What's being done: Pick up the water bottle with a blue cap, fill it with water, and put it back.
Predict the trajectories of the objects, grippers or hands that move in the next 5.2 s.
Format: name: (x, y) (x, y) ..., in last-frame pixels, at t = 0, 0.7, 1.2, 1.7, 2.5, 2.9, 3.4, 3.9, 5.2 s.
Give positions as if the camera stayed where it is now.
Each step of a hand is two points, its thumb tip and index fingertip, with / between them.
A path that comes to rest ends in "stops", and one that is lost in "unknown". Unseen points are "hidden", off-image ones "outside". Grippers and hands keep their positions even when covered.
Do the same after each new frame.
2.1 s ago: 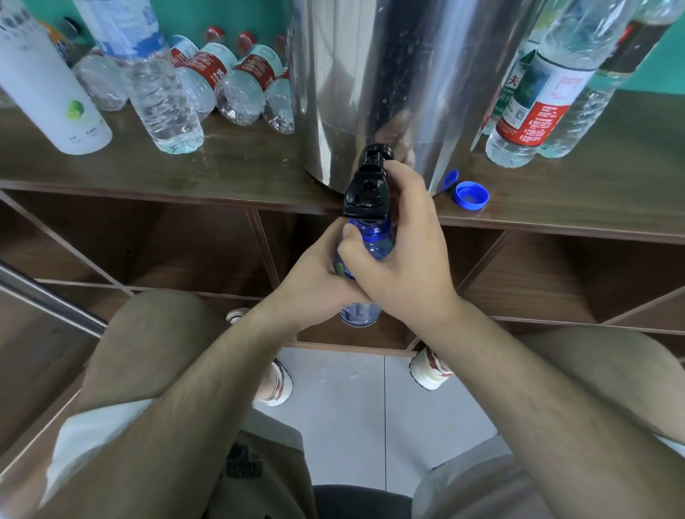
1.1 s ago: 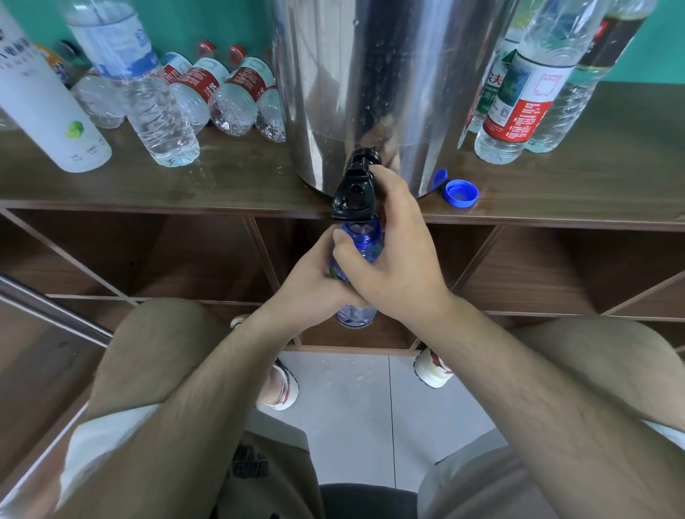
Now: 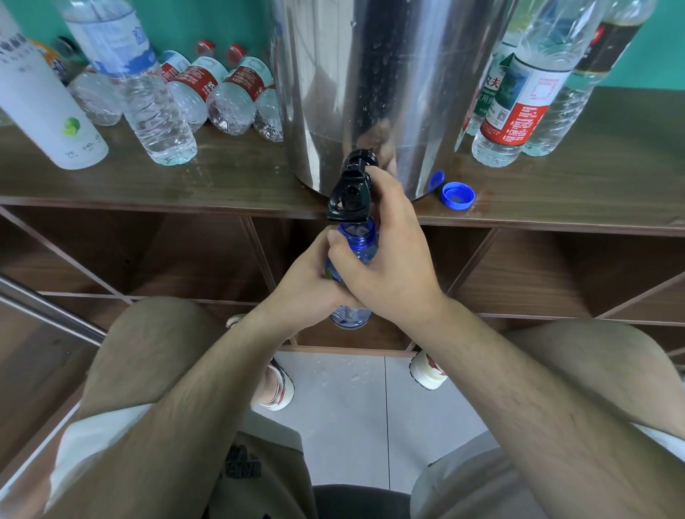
left hand: (372, 297)/(363, 241) (369, 296)/(362, 237) (359, 296)/(359, 236) (360, 297)/(362, 232) (364, 298)/(365, 234) (363, 298)/(365, 234) (364, 299)/(363, 237) (365, 304)/(366, 244) (369, 306)/(367, 246)
right hand: (336, 237)/(357, 168) (333, 236)/(358, 164) (343, 244)/(386, 147) (341, 244)/(352, 226) (341, 244)/(350, 230) (342, 245)/(349, 232) (342, 247)/(350, 237) (341, 256)/(357, 252) (340, 257)/(347, 248)

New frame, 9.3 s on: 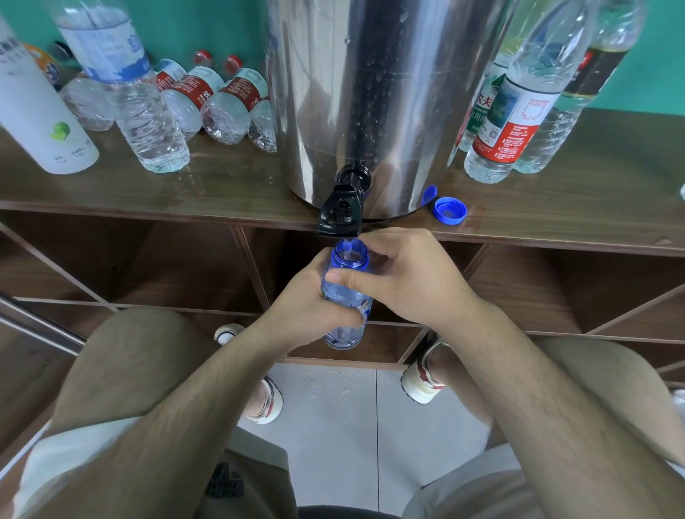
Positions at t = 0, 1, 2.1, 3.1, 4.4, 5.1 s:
left hand: (357, 320)/(359, 262) (374, 315)/(358, 259) (374, 313)/(359, 263) (370, 313)/(354, 258) (371, 304)/(347, 258) (371, 304)/(347, 256)
right hand: (332, 272)/(341, 263) (332, 271)/(342, 263) (331, 273)/(346, 267) (326, 277)/(347, 266) (367, 225)/(357, 187) (357, 227)/(352, 190)

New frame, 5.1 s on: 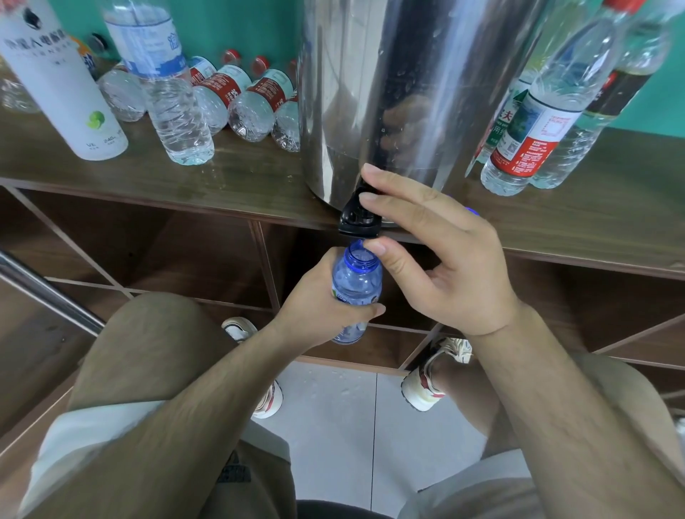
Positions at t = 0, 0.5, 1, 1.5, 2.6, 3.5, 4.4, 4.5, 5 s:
blue-labelled plastic bottle: (355, 289) (356, 289) (356, 289) (355, 289) (355, 307) (356, 323) (372, 357) (376, 377) (385, 364)
blue bottle cap: (473, 212) (473, 212) (473, 212) (473, 212) (388, 266) (401, 281) (406, 304) (407, 307) (410, 323)
black dispenser tap lever: (361, 215) (363, 211) (363, 207) (368, 162) stops
left hand: (381, 306)/(359, 258) (382, 307)/(358, 253) (382, 307)/(358, 255) (383, 307)/(359, 256) (379, 324)/(366, 279) (385, 342)/(382, 306) (399, 389)/(399, 350) (397, 403)/(410, 371) (408, 379)/(422, 328)
right hand: (375, 229)/(373, 193) (378, 224)/(372, 197) (380, 220)/(372, 197) (414, 186)/(406, 182) (383, 283)/(384, 247) (368, 274)/(410, 276) (385, 320)/(379, 300) (388, 339)/(368, 315) (363, 311)/(379, 263)

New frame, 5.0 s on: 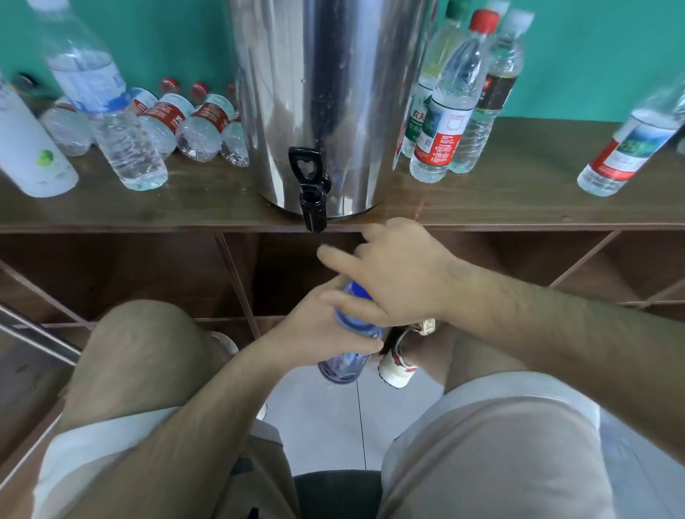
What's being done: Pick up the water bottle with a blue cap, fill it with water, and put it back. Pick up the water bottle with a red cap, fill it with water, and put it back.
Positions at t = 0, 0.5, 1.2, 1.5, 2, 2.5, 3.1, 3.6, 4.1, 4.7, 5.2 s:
blue-labelled plastic bottle: (351, 334) (356, 325) (480, 188) (505, 147) (495, 135) (496, 123) stops
blue bottle cap: (361, 289) (426, 218) (536, 98) (546, 63) (524, 56) (532, 54) stops
clear red-labelled water bottle: (634, 144) (634, 144) (634, 144) (634, 144) (634, 144) (634, 144) (623, 141) (504, 209) (306, 313) (321, 308) (302, 333)
red bottle cap: hidden outside outside outside outside outside outside (597, 100) (317, 259) hidden hidden
left hand: (372, 343)/(376, 298) (389, 330)/(375, 300) (540, 183)/(497, 131) (533, 150)/(504, 90) (498, 129)/(484, 106) (578, 132)/(587, 101) outside/(654, 87) (584, 205)/(561, 144) (330, 326)/(308, 278) (344, 325)/(338, 279) (335, 327)/(341, 289)
right hand: (323, 286)/(331, 249) (379, 288)/(394, 295) (497, 90)/(538, 99) (515, 62)/(552, 71) (524, 73)/(526, 62) (621, 107)/(632, 91) (635, 150)/(652, 141) (525, 241)/(540, 206) (345, 236)/(345, 257) (353, 241)/(347, 262) (338, 237)/(334, 225)

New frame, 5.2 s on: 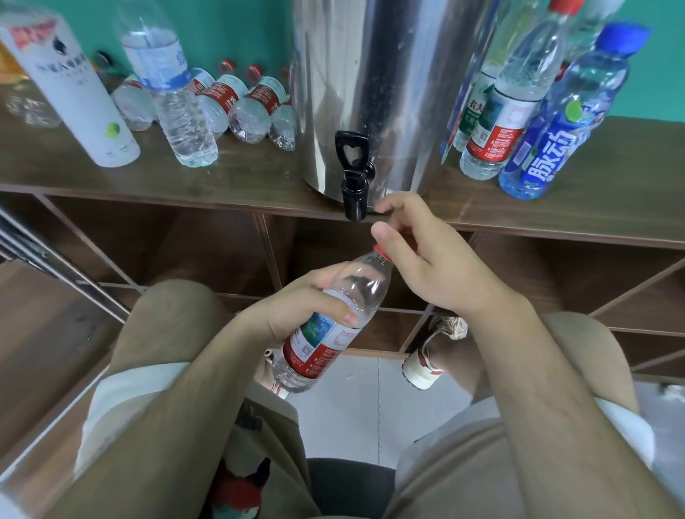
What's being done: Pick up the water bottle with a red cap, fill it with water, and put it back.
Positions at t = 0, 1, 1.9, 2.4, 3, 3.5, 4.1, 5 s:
clear red-labelled water bottle: (330, 321) (345, 275) (349, 275) (349, 274) (349, 274) (349, 274) (349, 270) (347, 268)
red bottle cap: hidden (389, 157) (438, 184) (456, 194) (453, 192) (439, 198) stops
black dispenser tap lever: (352, 152) (358, 155) (349, 198) stops
left hand: (363, 320)/(373, 282) (369, 279)/(356, 234) (370, 279)/(357, 234) (368, 277)/(356, 239) (371, 275)/(358, 239) (371, 275)/(356, 236) (372, 274)/(355, 232) (369, 272)/(353, 225)
right hand: (377, 228)/(373, 216) (344, 165)/(348, 147) (467, 171)/(440, 224) (441, 196)/(449, 173) (434, 196)/(450, 180) (449, 184)/(455, 174) (387, 224)/(374, 227) (335, 263)/(346, 226)

